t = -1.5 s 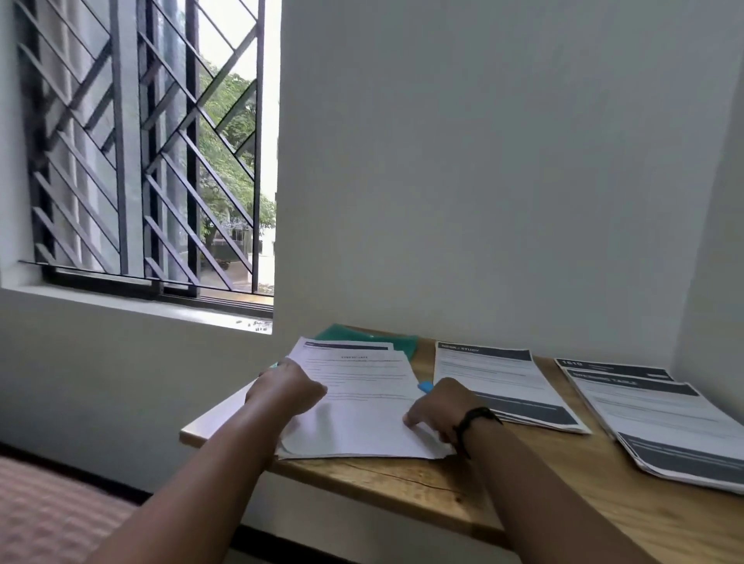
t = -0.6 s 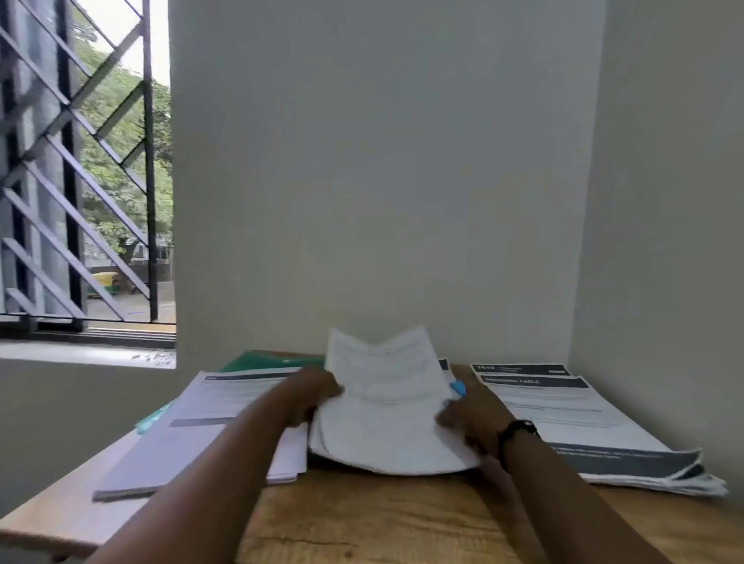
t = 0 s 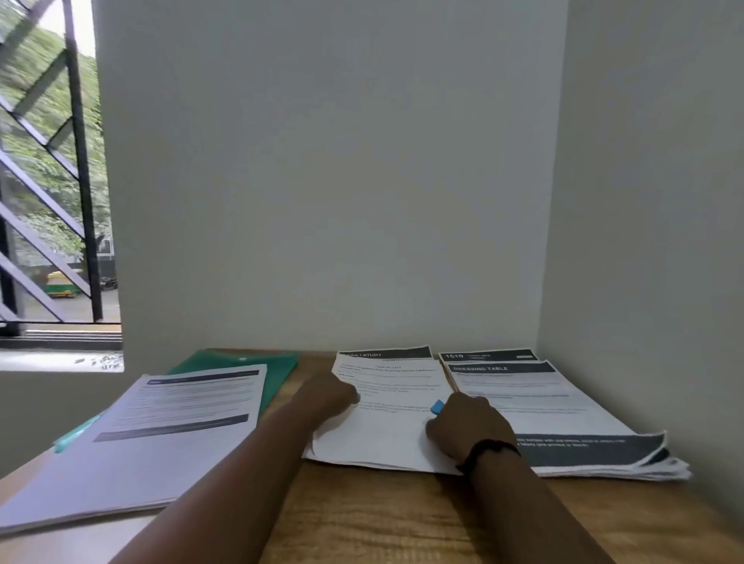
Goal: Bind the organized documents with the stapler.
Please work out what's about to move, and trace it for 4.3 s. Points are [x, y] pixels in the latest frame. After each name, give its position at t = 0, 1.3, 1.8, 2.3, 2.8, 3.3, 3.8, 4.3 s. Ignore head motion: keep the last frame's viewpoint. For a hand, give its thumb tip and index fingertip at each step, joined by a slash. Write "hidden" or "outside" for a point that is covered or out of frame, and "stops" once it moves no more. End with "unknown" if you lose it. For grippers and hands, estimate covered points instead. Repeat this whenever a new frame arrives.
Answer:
white plain-text document: [384, 413] [382, 429] stops
document with two thin dark stripes: [157, 440] [179, 437] [236, 382] [467, 409] [485, 425] [490, 424] [474, 428] [543, 418]
blue and silver stapler: [438, 408] [188, 439] [284, 442] [621, 420] outside outside outside outside
left hand: [354, 396]/[348, 383] [107, 449]/[56, 443] [155, 368]/[158, 342] [426, 411]/[414, 396] [517, 438]/[477, 408] [508, 440]/[457, 413] [423, 437]/[410, 412] [504, 430]/[485, 410]
right hand: [439, 413]/[447, 406] [207, 455]/[230, 435] [289, 422]/[295, 420] [558, 437]/[569, 434] [645, 523]/[646, 495] [628, 484]/[634, 469] [569, 439]/[569, 436] [650, 437]/[649, 444]

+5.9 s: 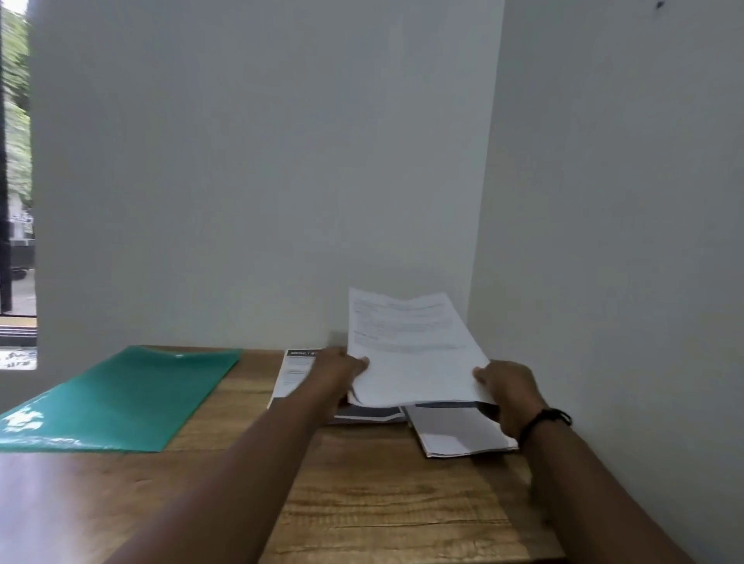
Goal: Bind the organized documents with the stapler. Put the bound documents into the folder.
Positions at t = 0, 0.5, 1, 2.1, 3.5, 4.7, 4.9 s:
white plain-text document: [413, 351] [433, 402] [454, 391] stops
Desk/Study document with dark header and footer: [305, 378] [338, 384] [332, 380] [466, 411] [456, 392] stops
green plastic folder: [122, 398] [122, 398] [122, 398] [122, 398] [205, 410] [256, 415] [276, 414]
left hand: [370, 366]/[370, 367] [324, 403]/[284, 387] [296, 379]/[290, 376] [435, 394]/[413, 388] [187, 427]/[183, 395] [297, 413]/[292, 399] [341, 429]/[308, 424]
right hand: [482, 378]/[479, 375] [468, 391]/[482, 384] [414, 458]/[422, 402] [517, 470]/[503, 411] [270, 441]/[261, 411] [289, 527]/[290, 451] [323, 495]/[311, 461]

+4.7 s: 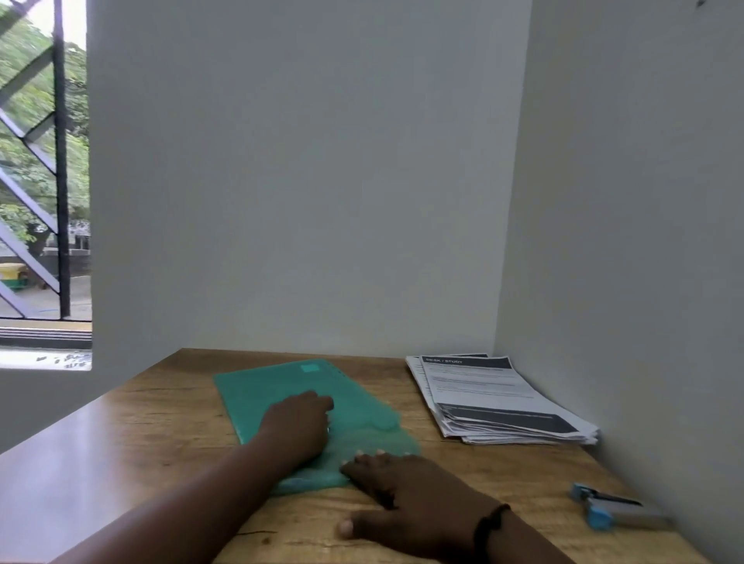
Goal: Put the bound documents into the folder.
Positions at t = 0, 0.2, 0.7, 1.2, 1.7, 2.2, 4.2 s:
Desk/Study document with dark header and footer: [491, 398] [491, 398] [491, 398] [487, 393] [485, 388] [431, 415] hidden
green plastic folder: [312, 413] [328, 413] [314, 411] [314, 411] [314, 411] [314, 411] hidden
left hand: [335, 414]/[329, 401] [379, 430]/[345, 426] [396, 465]/[352, 412] [394, 453]/[381, 445] [396, 457]/[384, 429] [366, 380]/[381, 399] unknown
right hand: [338, 521]/[334, 450] [368, 492]/[354, 460] [462, 435]/[466, 420] [448, 434]/[455, 412] [442, 396]/[453, 410] [351, 405]/[343, 415] unknown

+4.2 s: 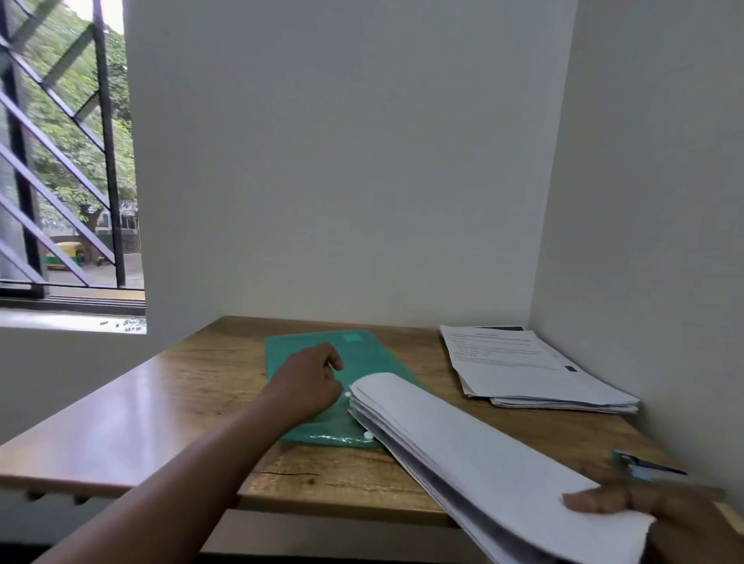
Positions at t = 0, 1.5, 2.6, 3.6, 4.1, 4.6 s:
white plain-text document: [523, 366] [523, 366] [523, 366] [523, 366] [523, 366] [521, 347]
Desk/Study document with dark header and footer: hidden hidden [400, 450] [336, 386] [341, 372] [341, 372]

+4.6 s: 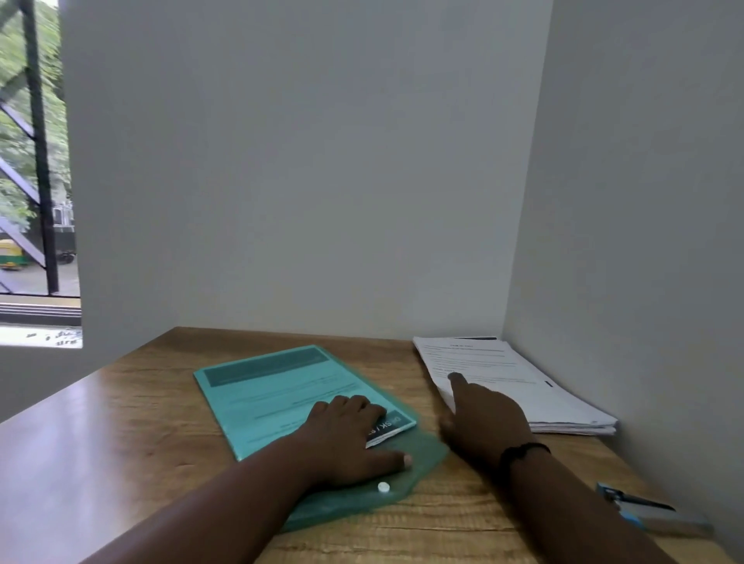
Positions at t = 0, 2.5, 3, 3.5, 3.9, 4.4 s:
white plain-text document: [506, 379] hidden hidden hidden [398, 500] [388, 461]
green plastic folder: [312, 416] hidden hidden hidden [338, 413] [336, 419]

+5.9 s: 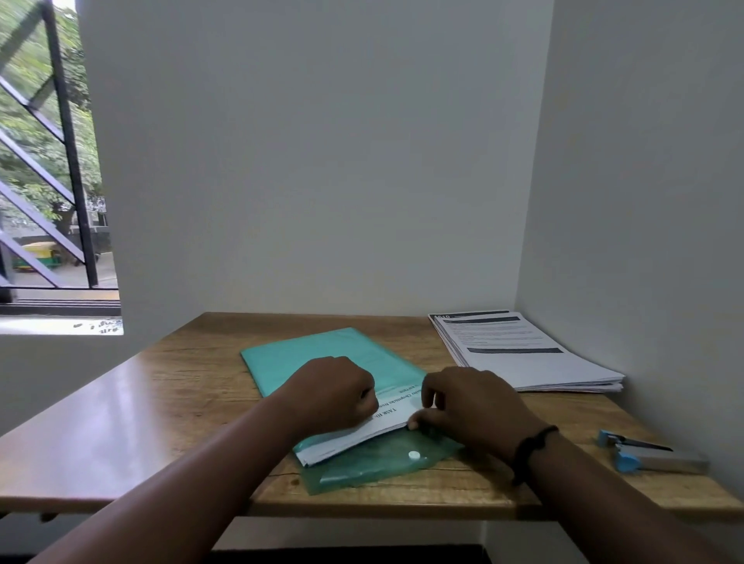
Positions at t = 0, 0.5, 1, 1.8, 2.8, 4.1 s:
white plain-text document: [378, 413] [323, 363] [323, 363] [323, 363] [323, 363] hidden
document with two thin dark stripes: [517, 351] [517, 351] [501, 338] [498, 357] [402, 280] [365, 276]
green plastic folder: [343, 393] [332, 378] stops
left hand: [369, 388]/[349, 398] [421, 394]/[403, 366] [442, 424]/[425, 379] [439, 418]/[422, 385] [413, 350]/[384, 328] [319, 300]/[341, 274]
right hand: [402, 416]/[425, 403] [471, 384]/[487, 357] [498, 344]/[511, 363] [470, 383]/[497, 399] [404, 288]/[407, 299] [396, 255]/[409, 169]

